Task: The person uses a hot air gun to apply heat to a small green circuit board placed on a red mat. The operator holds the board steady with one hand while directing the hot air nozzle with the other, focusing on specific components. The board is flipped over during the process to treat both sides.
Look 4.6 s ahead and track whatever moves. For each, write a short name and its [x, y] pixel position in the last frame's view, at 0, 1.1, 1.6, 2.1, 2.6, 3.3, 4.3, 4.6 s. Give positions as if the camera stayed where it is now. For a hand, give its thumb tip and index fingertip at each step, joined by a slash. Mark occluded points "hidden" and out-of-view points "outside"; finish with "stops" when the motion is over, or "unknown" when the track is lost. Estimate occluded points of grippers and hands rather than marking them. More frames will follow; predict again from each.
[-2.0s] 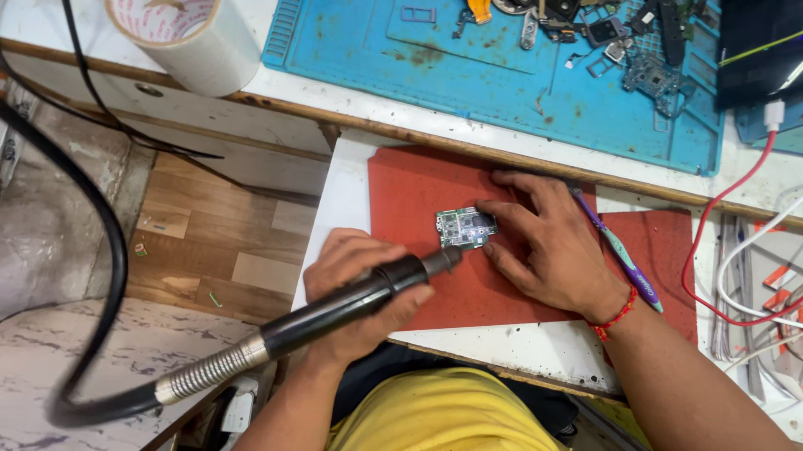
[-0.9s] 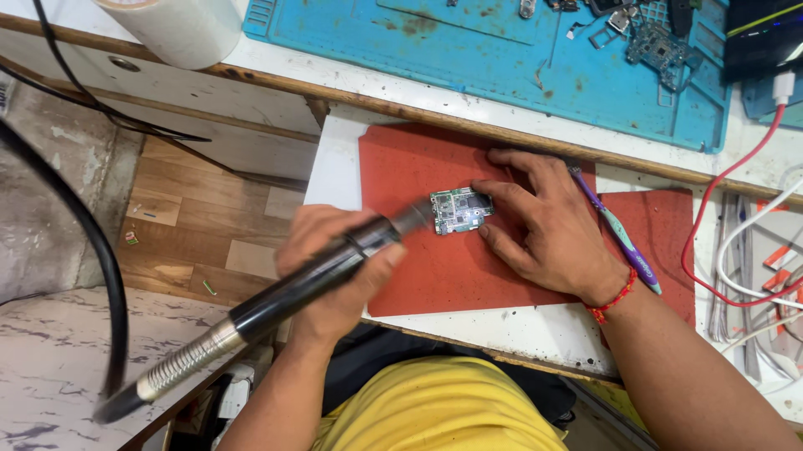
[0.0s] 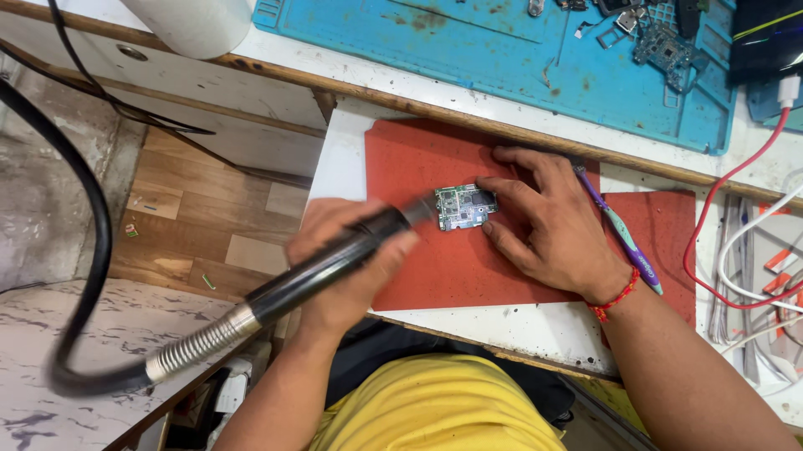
black hot air gun: [305, 281] [295, 278] [305, 276] [309, 265] [322, 214] [332, 227] [327, 203] [347, 218]
small green circuit board: [464, 207] [468, 207] [468, 207] [469, 199] [482, 207] [481, 211] [488, 207] [489, 199]
left hand: [410, 241]/[385, 218] [408, 256]/[384, 213] [417, 253]/[390, 215] [420, 249]/[399, 214] [419, 211]/[417, 191] [426, 234]/[420, 201] [424, 202]/[412, 171] [449, 238]/[441, 190]
right hand: [491, 229]/[484, 182] [570, 307]/[568, 261] [589, 315]/[578, 271] [498, 222]/[495, 168] [504, 223]/[500, 185] [509, 231]/[503, 191] [514, 218]/[511, 185] [514, 217]/[511, 185]

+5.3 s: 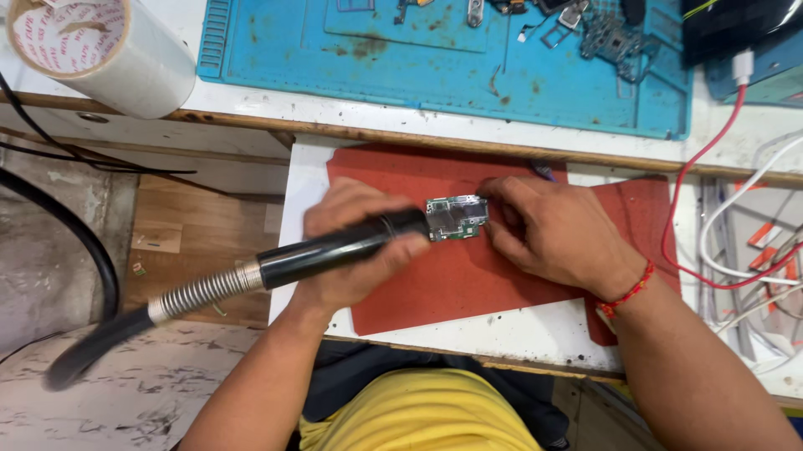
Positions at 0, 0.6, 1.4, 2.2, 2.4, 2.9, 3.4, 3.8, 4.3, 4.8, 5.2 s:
black hot air gun: [320, 253] [312, 243] [300, 287] [286, 289] [284, 287] [287, 285] [288, 288] [298, 295] [291, 287] [284, 287] [308, 297]
left hand: [424, 245]/[406, 208] [419, 252]/[409, 207] [405, 264]/[384, 227] [388, 256]/[372, 228] [385, 245]/[361, 216] [385, 242]/[362, 215] [384, 243]/[365, 221] [401, 262]/[382, 233] [389, 245]/[373, 225] [379, 246]/[366, 223] [415, 282]/[398, 248]
right hand: [493, 228]/[487, 192] [491, 227]/[484, 191] [494, 226]/[486, 190] [487, 243]/[472, 195] [486, 243]/[468, 193] [488, 242]/[475, 198] [488, 242]/[473, 195] [488, 240]/[469, 195] [485, 240]/[465, 193] stops

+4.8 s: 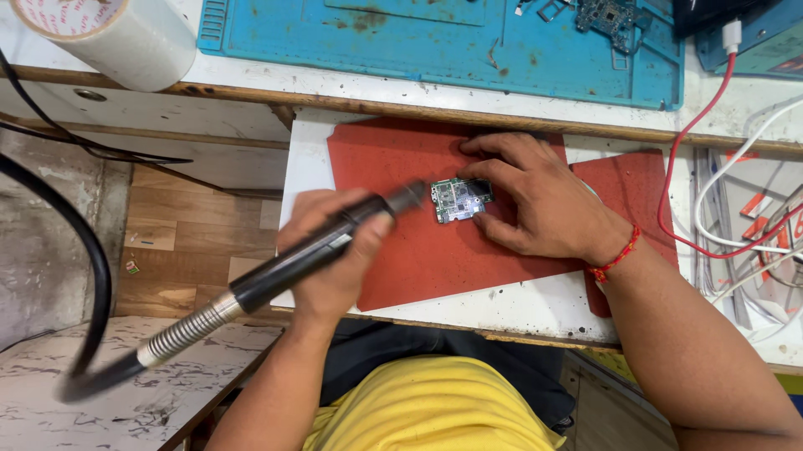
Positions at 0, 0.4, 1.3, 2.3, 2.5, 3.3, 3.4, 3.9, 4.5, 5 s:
black hot air gun: [289, 268] [313, 277] [297, 266] [294, 262] [290, 267] [298, 265] [310, 274] [303, 271] [285, 268] [283, 270]
left hand: [384, 224]/[368, 204] [420, 259]/[402, 228] [391, 219]/[369, 198] [400, 246]/[385, 223] [387, 215]/[367, 197] [401, 232]/[380, 206] [412, 250]/[389, 217] [402, 241]/[383, 212] [384, 223]/[366, 201] [373, 217]/[355, 195]

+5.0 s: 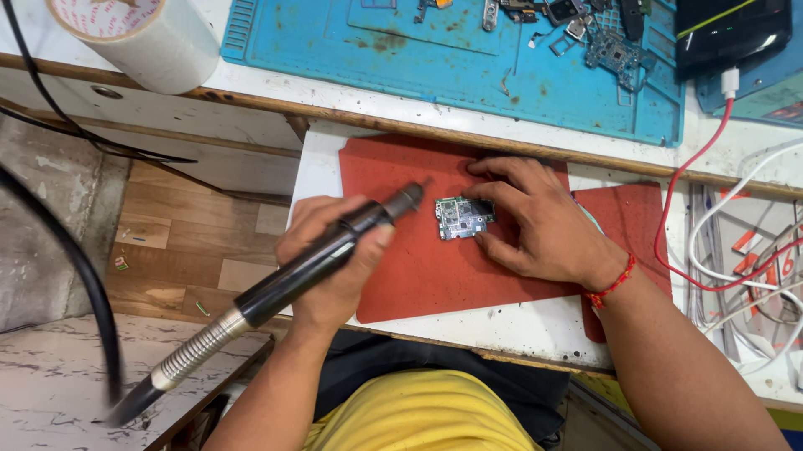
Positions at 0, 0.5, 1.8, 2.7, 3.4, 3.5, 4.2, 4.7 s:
black hot air gun: [292, 278] [298, 273] [299, 278] [302, 275] [320, 278] [311, 274] [294, 279] [303, 277]
small green circuit board: [464, 217] [464, 217] [462, 212] [453, 213] [447, 218] [448, 221] [459, 212] [462, 210]
left hand: [386, 231]/[368, 207] [396, 231]/[372, 205] [400, 243]/[378, 216] [404, 246]/[383, 217] [422, 256]/[399, 222] [415, 245]/[392, 212] [394, 240]/[376, 217] [409, 247]/[392, 224]

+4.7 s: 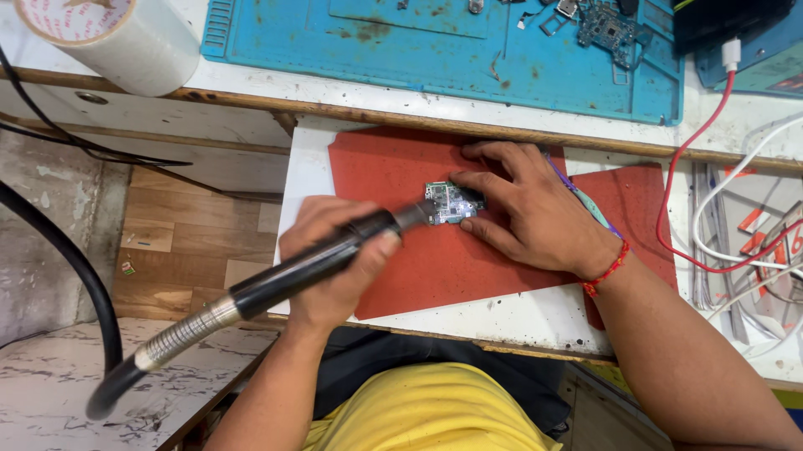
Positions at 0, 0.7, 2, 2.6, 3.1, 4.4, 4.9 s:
small green circuit board: [453, 202] [456, 201] [452, 199] [451, 198] [448, 205] stops
left hand: [397, 242]/[380, 219] [391, 228]/[369, 207] [397, 257]/[383, 235] [384, 235]/[365, 211] [391, 230]/[365, 205] [392, 223]/[369, 200] [384, 219]/[363, 196]
right hand: [473, 226]/[455, 175] [483, 219]/[458, 174] [480, 218]/[459, 173] [475, 218]/[464, 161] [469, 227]/[456, 180] [472, 222]/[463, 186] [477, 217]/[468, 185]

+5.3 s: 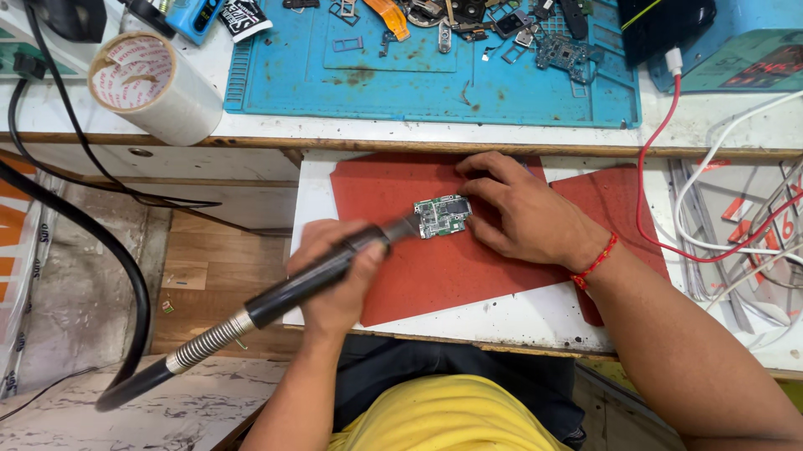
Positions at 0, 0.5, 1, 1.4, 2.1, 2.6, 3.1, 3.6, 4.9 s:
left hand: [383, 248]/[366, 230] [375, 239]/[365, 225] [387, 246]/[373, 231] [384, 253]/[373, 232] [361, 239]/[351, 224] [367, 239]/[356, 226] [375, 239]/[366, 229] [364, 237]/[353, 225] [370, 236]/[360, 223]
right hand: [473, 222]/[460, 192] [459, 236]/[446, 192] [465, 234]/[446, 192] [468, 235]/[446, 194] [471, 235]/[449, 195] [473, 233]/[448, 193] [472, 238]/[447, 196] [472, 234]/[447, 192] [479, 236]/[451, 196]

